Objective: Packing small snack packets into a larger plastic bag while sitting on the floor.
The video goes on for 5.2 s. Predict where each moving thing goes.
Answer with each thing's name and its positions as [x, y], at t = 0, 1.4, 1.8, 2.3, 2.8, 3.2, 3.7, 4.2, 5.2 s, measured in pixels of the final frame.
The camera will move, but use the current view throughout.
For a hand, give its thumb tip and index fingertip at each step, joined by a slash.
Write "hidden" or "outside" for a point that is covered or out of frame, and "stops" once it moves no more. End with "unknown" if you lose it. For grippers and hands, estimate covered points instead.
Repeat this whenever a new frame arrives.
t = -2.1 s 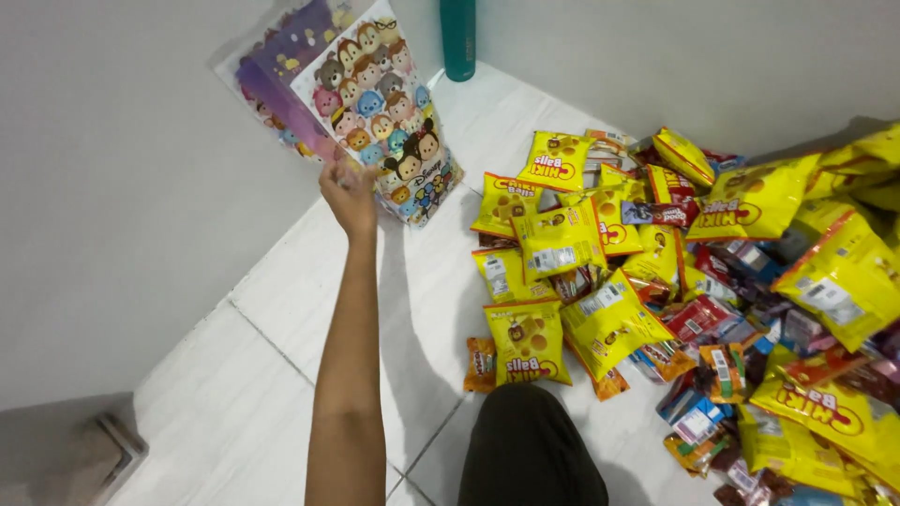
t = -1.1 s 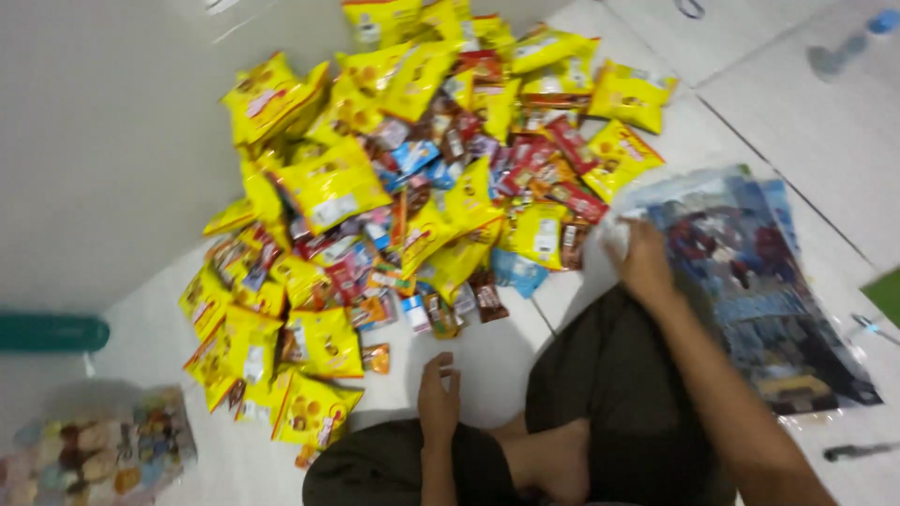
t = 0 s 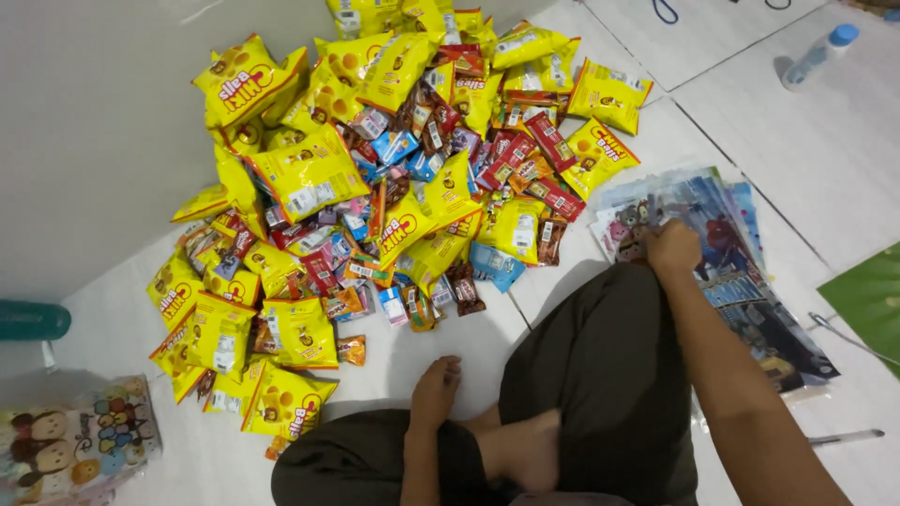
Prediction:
Spider-Man plastic gift bag: [734, 288] [444, 306] [444, 305] [437, 310] [435, 313] [434, 315] [425, 300] [433, 301] [417, 301]
left hand: [457, 374]/[459, 359] [426, 364]/[403, 351] [423, 373]/[400, 354] [395, 352]/[385, 338] [353, 364]/[392, 339] [412, 350]/[419, 346] [442, 361]/[428, 345] [450, 388]/[440, 350] [420, 360]/[416, 351]
right hand: [640, 228]/[662, 241] [506, 361]/[486, 364] [499, 332]/[482, 331] [508, 339]/[484, 335] [506, 346]/[483, 333] [509, 352]/[480, 331] [512, 327]/[488, 321] [526, 327]/[504, 312] [481, 323]/[481, 313]

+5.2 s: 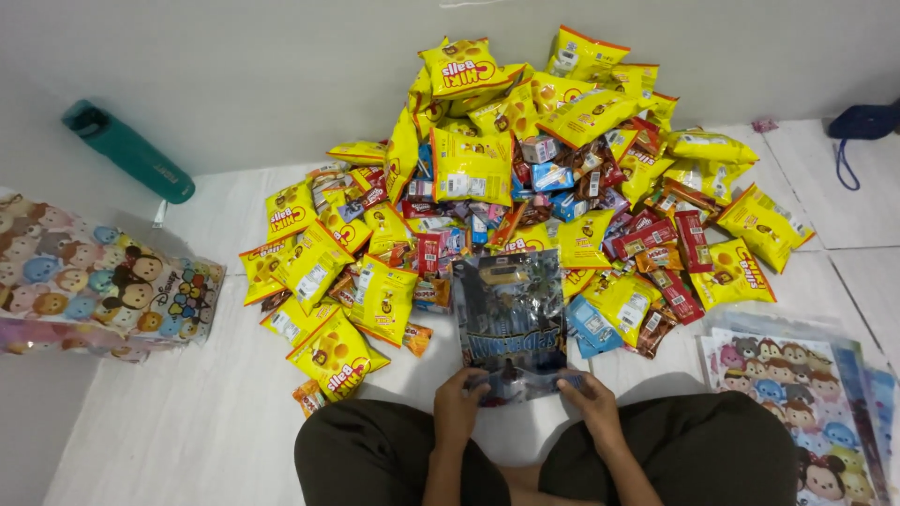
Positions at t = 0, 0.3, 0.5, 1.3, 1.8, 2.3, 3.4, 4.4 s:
left hand: [487, 386]/[486, 375] [493, 390]/[490, 374] [493, 390]/[489, 373] [493, 393]/[492, 376] [498, 392]/[490, 360] [516, 411]/[512, 391] [474, 392]/[484, 370] [479, 389]/[481, 362]
right hand: [560, 381]/[560, 372] [561, 387]/[563, 375] [561, 388]/[565, 371] [559, 395]/[566, 394] [561, 393]/[567, 392] [559, 389]/[567, 392] [554, 399]/[568, 379] [590, 283]/[589, 286]

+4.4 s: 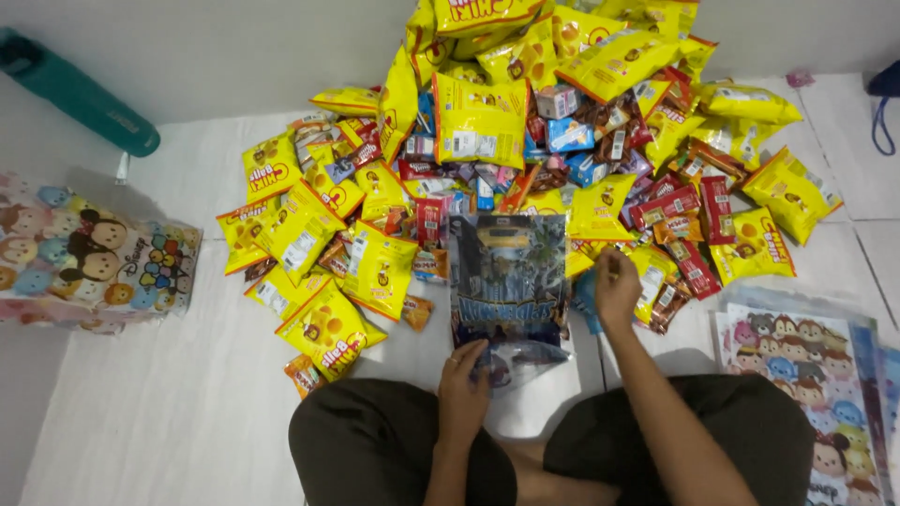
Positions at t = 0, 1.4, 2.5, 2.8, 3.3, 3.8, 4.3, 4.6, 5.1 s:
small pink milk carton: hidden [631, 282] [545, 348] [538, 377] stops
small orange snack packet: [416, 311] [416, 311] [416, 311] [416, 311] [416, 311] [413, 315] [453, 349] [500, 385] [492, 382]
left hand: [484, 369]/[486, 341] [470, 383]/[491, 346] [474, 383]/[491, 355] [468, 382]/[481, 356] [469, 366]/[472, 346] [412, 329]/[409, 317] [450, 361]/[431, 369] [496, 381]/[499, 380] [484, 381]/[486, 382]
right hand: [603, 256]/[602, 259] [626, 302]/[640, 282] [544, 376]/[547, 333] [538, 376]/[535, 359] [534, 395]/[532, 370] [585, 388]/[579, 376] [588, 379]/[584, 367] [592, 377]/[587, 365] [582, 354]/[578, 330]

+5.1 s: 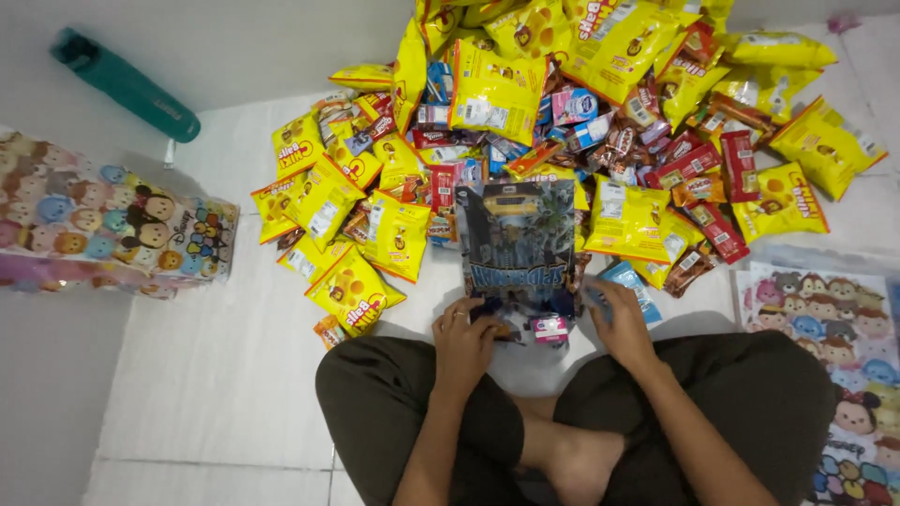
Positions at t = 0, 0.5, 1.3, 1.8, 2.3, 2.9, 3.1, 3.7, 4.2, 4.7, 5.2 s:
Spider-Man plastic gift bag: [520, 260] [519, 260] [516, 259] [516, 241] [520, 253] [522, 253] [518, 253] stops
small orange snack packet: [501, 329] [501, 323] [501, 310] [502, 310] [503, 310] [497, 325] [495, 324] [500, 324] [502, 325] [501, 324] [499, 332]
red and purple snack packets: hidden hidden [863, 122] [460, 298] [532, 314] [528, 318] [520, 315] [515, 301] [515, 301] [515, 301] hidden
orange and gold wafer bar: [534, 157] [534, 157] [534, 157] [534, 157] [534, 157] [534, 157] [534, 157] [534, 157] [551, 156] [575, 154] [519, 311]
yellow Chiki Balls bag: [629, 221] [705, 186] [698, 189] stops
left hand: [493, 328]/[495, 329] [492, 324]/[495, 319] [488, 314]/[490, 302] [484, 315]/[481, 304] [498, 316]/[499, 302] [485, 318]/[494, 317] [481, 316]/[493, 317] [489, 320]/[498, 317] [489, 323]/[501, 315] [487, 323]/[499, 313] [486, 322]/[499, 321]
right hand: [592, 305]/[587, 282] [602, 224]/[594, 188] outside/[875, 83] [461, 310]/[467, 290] [546, 316]/[553, 299] [537, 322]/[546, 306] [536, 326]/[539, 310] [531, 220]/[530, 203] [507, 186]/[526, 178] [587, 156]/[586, 146] [527, 314]/[537, 312]

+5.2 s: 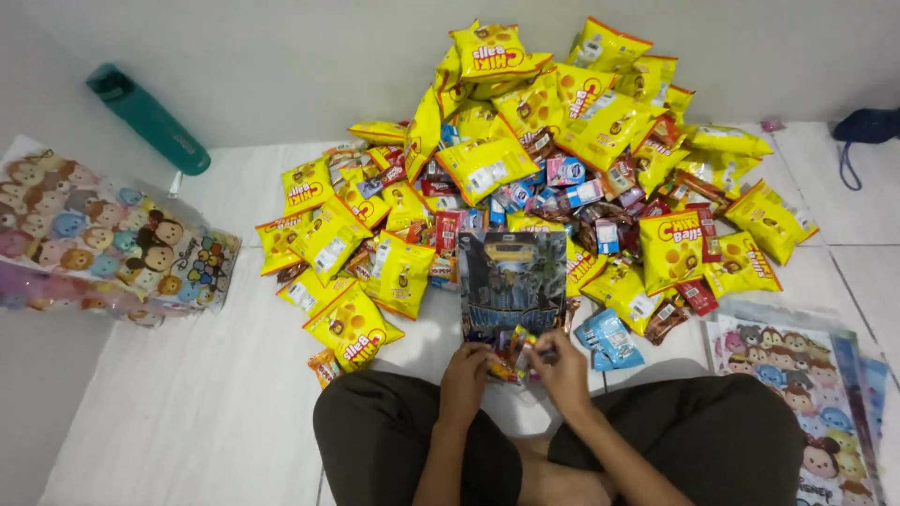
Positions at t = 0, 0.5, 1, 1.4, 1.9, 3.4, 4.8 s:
left hand: [487, 360]/[499, 360] [483, 363]/[496, 349] [486, 363]/[496, 342] [495, 367]/[497, 338] [492, 338]/[484, 327] [466, 343]/[461, 333] [467, 336]/[474, 329]
right hand: [527, 353]/[537, 351] [534, 348]/[531, 342] [526, 351]/[515, 340] [532, 338]/[525, 325] [578, 233]/[570, 227] [528, 358]/[522, 343] [562, 362]/[570, 341]

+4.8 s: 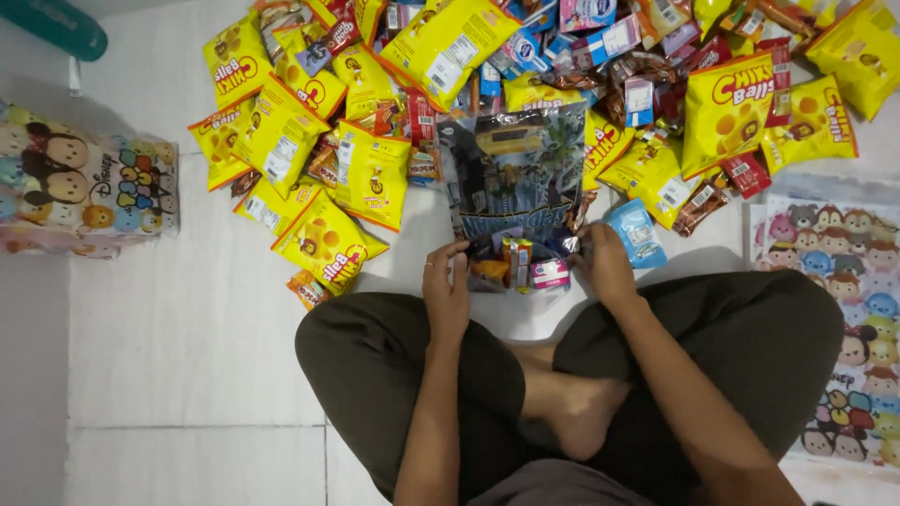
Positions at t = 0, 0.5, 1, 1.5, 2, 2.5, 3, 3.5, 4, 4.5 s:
Spider-Man plastic gift bag: [515, 200] [516, 198] [513, 191] [513, 200] [514, 197] [511, 192] [522, 215] [541, 317] [521, 265] [504, 207]
small pink milk carton: [550, 274] [550, 274] [550, 274] [550, 274] [550, 274] [548, 251] hidden hidden hidden hidden
left hand: [459, 252]/[466, 241] [461, 250]/[469, 240] [456, 252]/[465, 242] [455, 290]/[454, 262] [457, 284]/[459, 279] [451, 266]/[452, 266] [414, 223]/[410, 224] [363, 305]/[376, 282] [398, 234]/[398, 235] [496, 264]/[471, 232]
right hand: [571, 261]/[582, 237] [606, 241]/[608, 237] [497, 245]/[498, 243] [577, 252]/[572, 243] [574, 267]/[572, 263] [587, 246]/[593, 244] [635, 181]/[644, 177] [726, 214]/[731, 216] [646, 206]/[653, 201] [544, 253]/[549, 240]

